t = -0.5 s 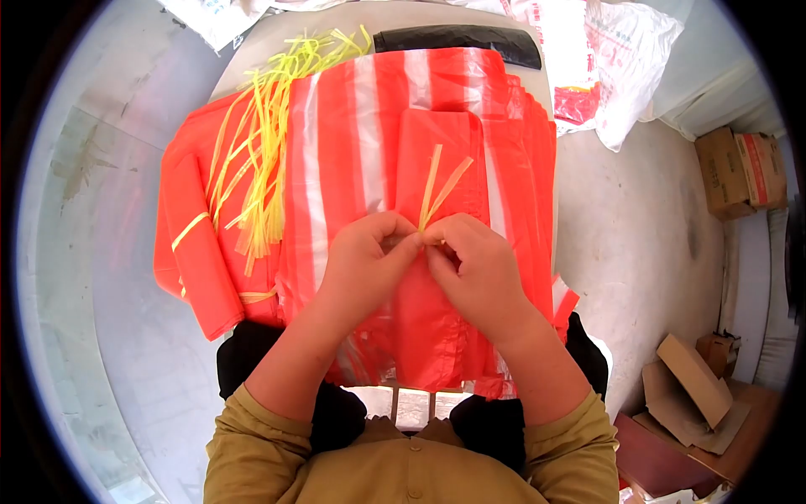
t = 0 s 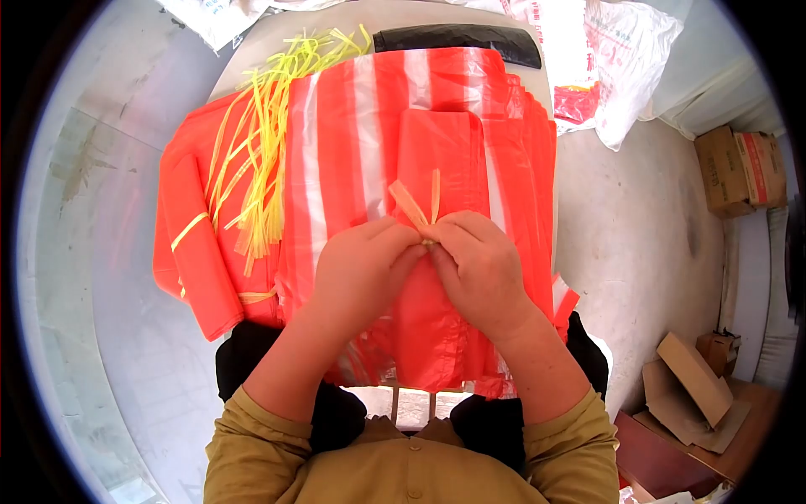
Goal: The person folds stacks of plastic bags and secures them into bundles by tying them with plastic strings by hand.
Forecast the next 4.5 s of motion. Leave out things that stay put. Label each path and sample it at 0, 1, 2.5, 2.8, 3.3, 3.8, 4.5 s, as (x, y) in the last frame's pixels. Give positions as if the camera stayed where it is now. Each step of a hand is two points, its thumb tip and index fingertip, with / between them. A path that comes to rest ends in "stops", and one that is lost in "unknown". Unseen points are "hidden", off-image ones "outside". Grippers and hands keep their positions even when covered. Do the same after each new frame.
folded red plastic bag bundle: (441, 248) (437, 250) (364, 247) (344, 237) (130, 257) (179, 260) (189, 254)
yellow plastic tie string: (427, 239) (421, 245) (358, 234) (339, 233) (131, 264) (170, 244) (182, 230)
left hand: (416, 251)/(413, 241) (387, 221)/(380, 217) (316, 218)/(348, 205) (289, 216)/(303, 186) (67, 271)/(59, 214) (150, 242)/(159, 230) (179, 237)/(170, 215)
right hand: (439, 245)/(431, 229) (442, 264)/(438, 252) (397, 320)/(435, 224) (393, 348)/(412, 259) (233, 333)/(244, 259) (209, 300)/(213, 260) (219, 336)/(200, 298)

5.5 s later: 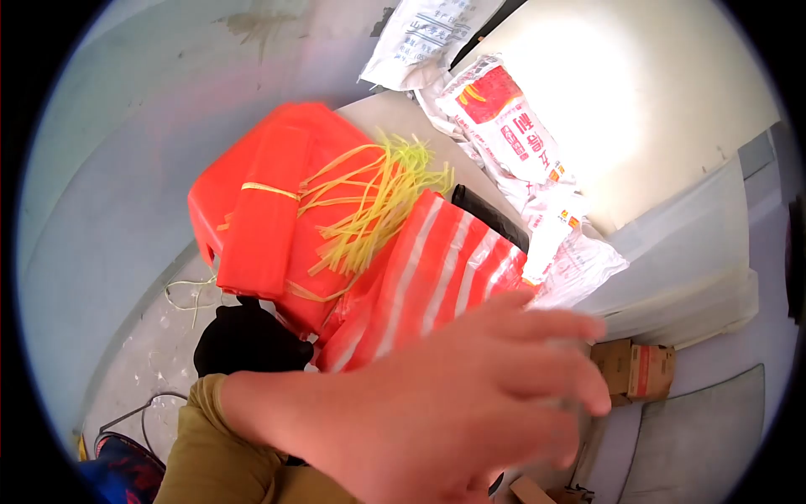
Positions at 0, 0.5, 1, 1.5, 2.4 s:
left hand: outside/(533, 459) (555, 456)/(550, 451) (503, 485)/(495, 478) (484, 443)/(498, 464) (454, 444)/(456, 486)
right hand: (487, 450)/(495, 444) (477, 447)/(483, 439) (488, 451)/(491, 445) (502, 459)/(508, 455) (500, 456)/(507, 450)

